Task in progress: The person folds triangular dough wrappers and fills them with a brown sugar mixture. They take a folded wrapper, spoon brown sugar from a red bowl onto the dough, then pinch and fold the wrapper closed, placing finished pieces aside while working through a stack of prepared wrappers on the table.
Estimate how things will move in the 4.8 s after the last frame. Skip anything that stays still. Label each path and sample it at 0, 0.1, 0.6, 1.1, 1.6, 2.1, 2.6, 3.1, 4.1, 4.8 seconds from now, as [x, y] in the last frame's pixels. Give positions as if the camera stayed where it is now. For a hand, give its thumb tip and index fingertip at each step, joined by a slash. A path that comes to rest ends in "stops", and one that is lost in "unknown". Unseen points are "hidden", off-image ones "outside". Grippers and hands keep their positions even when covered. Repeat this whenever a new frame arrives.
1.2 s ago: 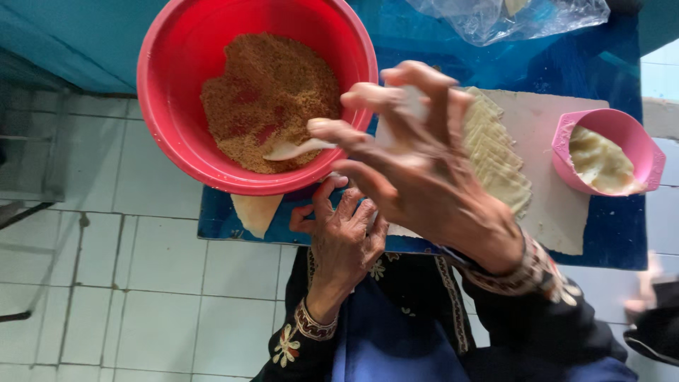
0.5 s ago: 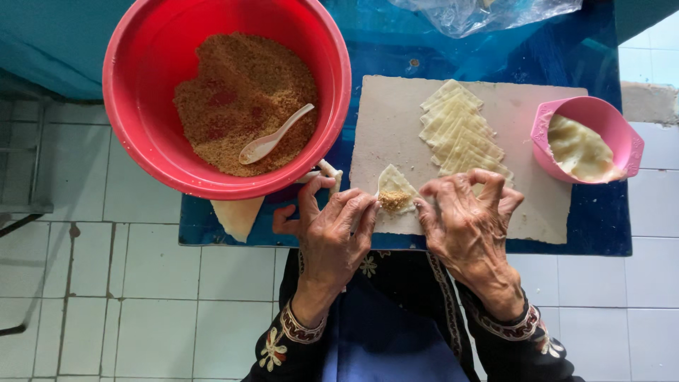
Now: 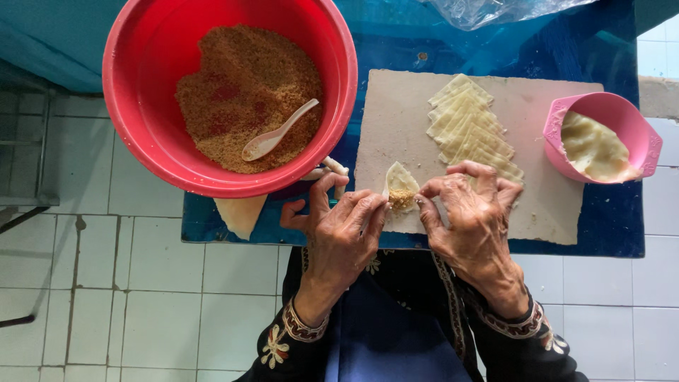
filled dough wrapper: [400, 191] [399, 189] [396, 186] [395, 181] [396, 178] [394, 177] [393, 175] [397, 179] [396, 174] [389, 154]
left hand: [385, 205]/[381, 198] [385, 206]/[384, 199] [373, 211]/[385, 201] [372, 206]/[386, 190] [387, 197]/[388, 185] [389, 191]/[385, 180] [385, 198]/[389, 182] [390, 197]/[388, 184] [380, 192]/[389, 172] [344, 208]/[342, 186]
right hand: [420, 202]/[423, 191] [415, 207]/[415, 195] [410, 206]/[413, 192] [402, 212]/[403, 196] [404, 197]/[401, 186] [400, 192]/[400, 184] [400, 185]/[401, 180] [406, 194]/[401, 185] [413, 186]/[406, 181] [392, 181]/[403, 137]

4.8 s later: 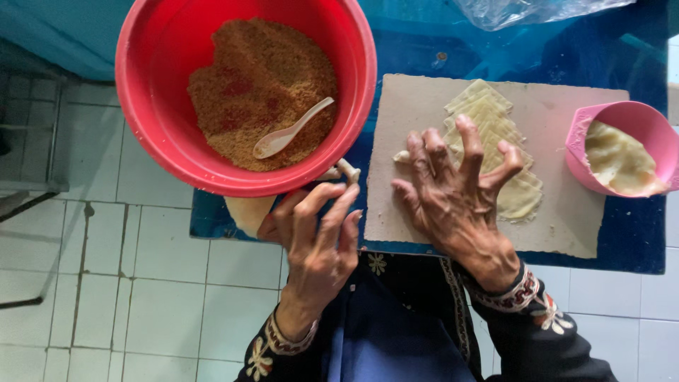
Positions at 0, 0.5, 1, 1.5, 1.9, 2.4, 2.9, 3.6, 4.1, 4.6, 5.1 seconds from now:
filled dough wrapper: [403, 157] [367, 140] [362, 144] [362, 144] [362, 144] [362, 144] [362, 144] [362, 144] hidden hidden hidden
thin dough wrapper: hidden hidden [507, 197] [506, 194] [566, 183] [412, 192] [409, 189] [409, 187] [412, 178] stops
white plastic spoon: [291, 131] [291, 131] [291, 131] [291, 131] [291, 131] [291, 131] [291, 131] [291, 131] [291, 131] [291, 129] [290, 105]
left hand: [355, 211]/[354, 189] [332, 237]/[315, 214] [403, 245]/[410, 220] [446, 213]/[485, 185] [455, 213]/[485, 178] [387, 207]/[393, 193] [390, 199]/[381, 188] [388, 199]/[383, 194] [389, 194]/[381, 184] [397, 196]/[387, 174] [398, 198]/[385, 174]
right hand: [404, 184]/[417, 140] [374, 143]/[375, 129] [496, 216]/[508, 205] [516, 205]/[521, 196] [603, 170]/[592, 173] [420, 210]/[415, 194] [433, 195]/[418, 175] [427, 193]/[407, 182] [391, 117]/[377, 104] [308, 126]/[316, 108] [314, 88]/[307, 82]

